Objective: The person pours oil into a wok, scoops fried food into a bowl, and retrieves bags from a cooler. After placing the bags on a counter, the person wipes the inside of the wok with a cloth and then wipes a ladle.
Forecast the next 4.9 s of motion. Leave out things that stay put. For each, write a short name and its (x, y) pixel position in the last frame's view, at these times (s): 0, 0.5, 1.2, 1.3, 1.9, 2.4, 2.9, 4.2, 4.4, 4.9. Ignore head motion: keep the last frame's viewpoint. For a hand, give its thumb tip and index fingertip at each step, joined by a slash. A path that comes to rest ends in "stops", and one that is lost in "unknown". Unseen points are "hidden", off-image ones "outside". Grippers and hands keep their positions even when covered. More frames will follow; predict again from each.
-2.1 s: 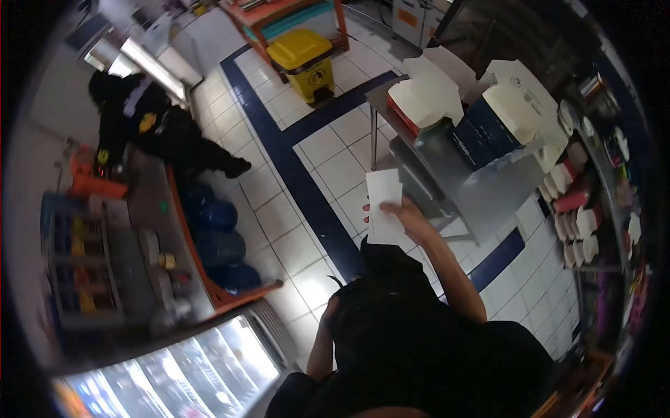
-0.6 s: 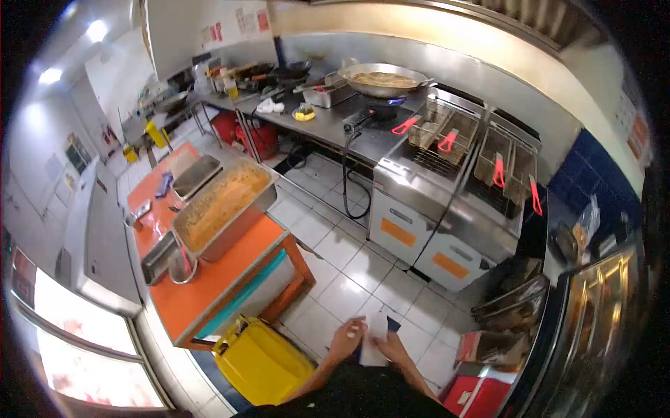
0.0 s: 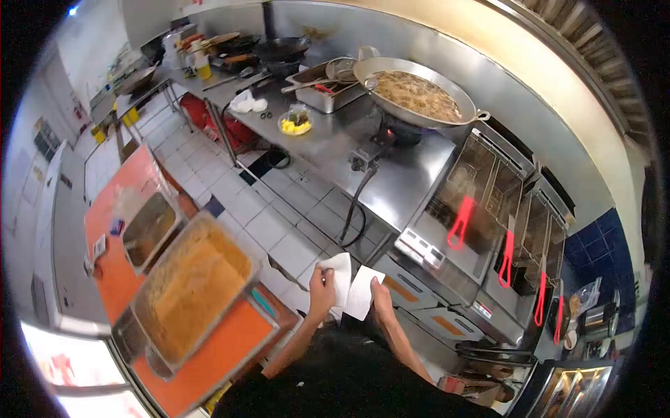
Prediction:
white paper towel: (350, 286) (288, 146) (241, 96) (241, 85) (231, 61) (232, 46) (283, 43) (281, 49) (281, 55) (261, 52)
left hand: (332, 273)/(332, 271) (291, 148)/(286, 150) (239, 95)/(240, 94) (236, 84)/(239, 83) (226, 59)/(228, 58) (231, 42)/(233, 44) (282, 42)/(283, 42) (281, 48)/(282, 48) (281, 53)/(282, 53) (262, 50)/(265, 51)
right hand: (374, 279)/(361, 286) (295, 143)/(300, 148) (250, 93)/(247, 93) (248, 82)/(247, 82) (232, 65)/(235, 63) (235, 47)/(238, 49) (233, 62)/(234, 66) stops

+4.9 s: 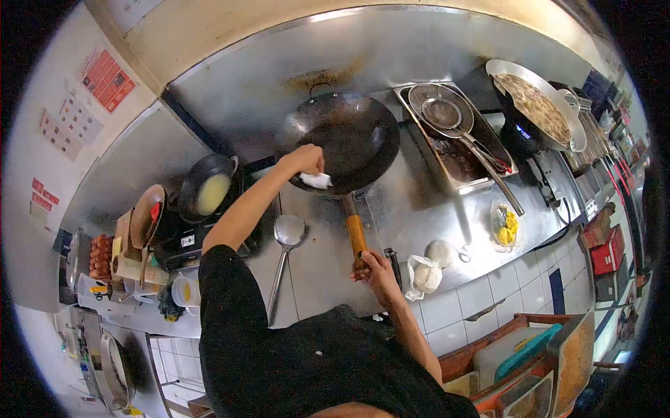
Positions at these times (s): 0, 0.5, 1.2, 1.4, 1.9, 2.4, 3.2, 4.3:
white paper towel: (316, 180) (328, 150) (307, 162) (324, 156) (328, 182) (318, 161) (330, 125) (370, 162)
left hand: (318, 175)/(322, 173) (326, 144)/(323, 141) (306, 158)/(307, 154) (319, 153)/(319, 149) (333, 178)/(335, 177) (315, 155)/(313, 154) (327, 126)/(326, 125) (374, 157)/(373, 153)
right hand: (366, 253)/(358, 256) (364, 253)/(358, 256) (365, 253)/(358, 255) (364, 253)/(358, 256) (364, 253)/(359, 255) (344, 238)/(346, 243) (405, 211)/(407, 216) (402, 215)/(404, 221)

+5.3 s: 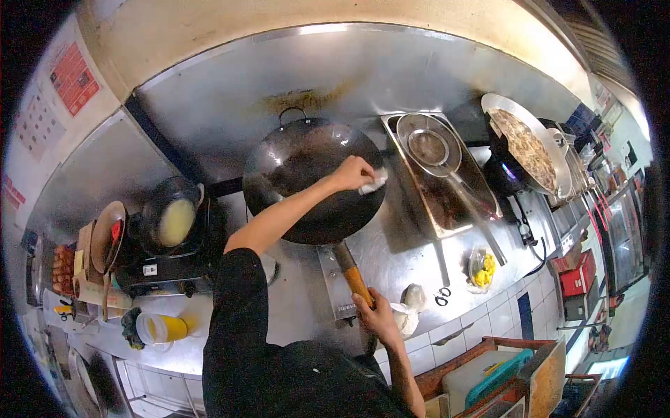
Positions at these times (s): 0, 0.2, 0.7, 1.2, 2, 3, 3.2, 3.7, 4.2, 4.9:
white paper towel: (374, 182) (369, 166) (326, 129) (338, 225) (286, 145) (299, 134) (332, 177) (275, 170) (343, 143) (287, 170)
left hand: (371, 182)/(374, 177) (366, 164)/(367, 161) (326, 134)/(327, 131) (335, 223)/(339, 221) (284, 151)/(285, 150) (298, 138)/(298, 137) (325, 174)/(327, 173) (270, 174)/(270, 172) (337, 152)/(337, 150) (282, 175)/(280, 171)

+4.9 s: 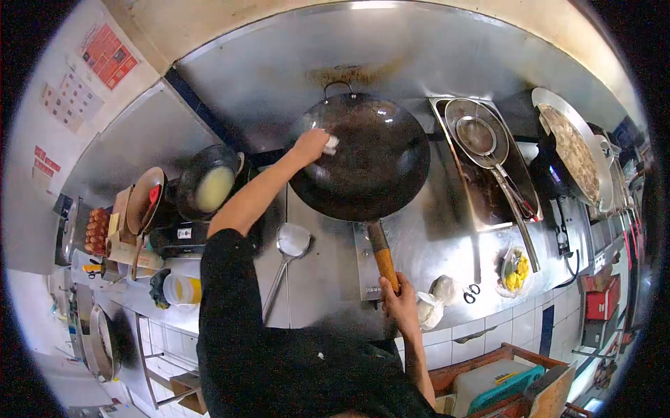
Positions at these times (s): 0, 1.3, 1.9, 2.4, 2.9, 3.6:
white paper towel: (330, 144) (369, 207) (368, 149) (335, 162) (311, 163) (356, 130)
left hand: (324, 148)/(322, 145) (369, 206)/(371, 203) (361, 152)/(361, 147) (332, 152)/(336, 148) (309, 160)/(308, 157) (354, 128)/(349, 124)
right hand: (382, 279)/(385, 281) (383, 279)/(385, 281) (382, 279)/(385, 281) (382, 279)/(385, 279) (379, 279)/(383, 279) (369, 282)/(376, 281)

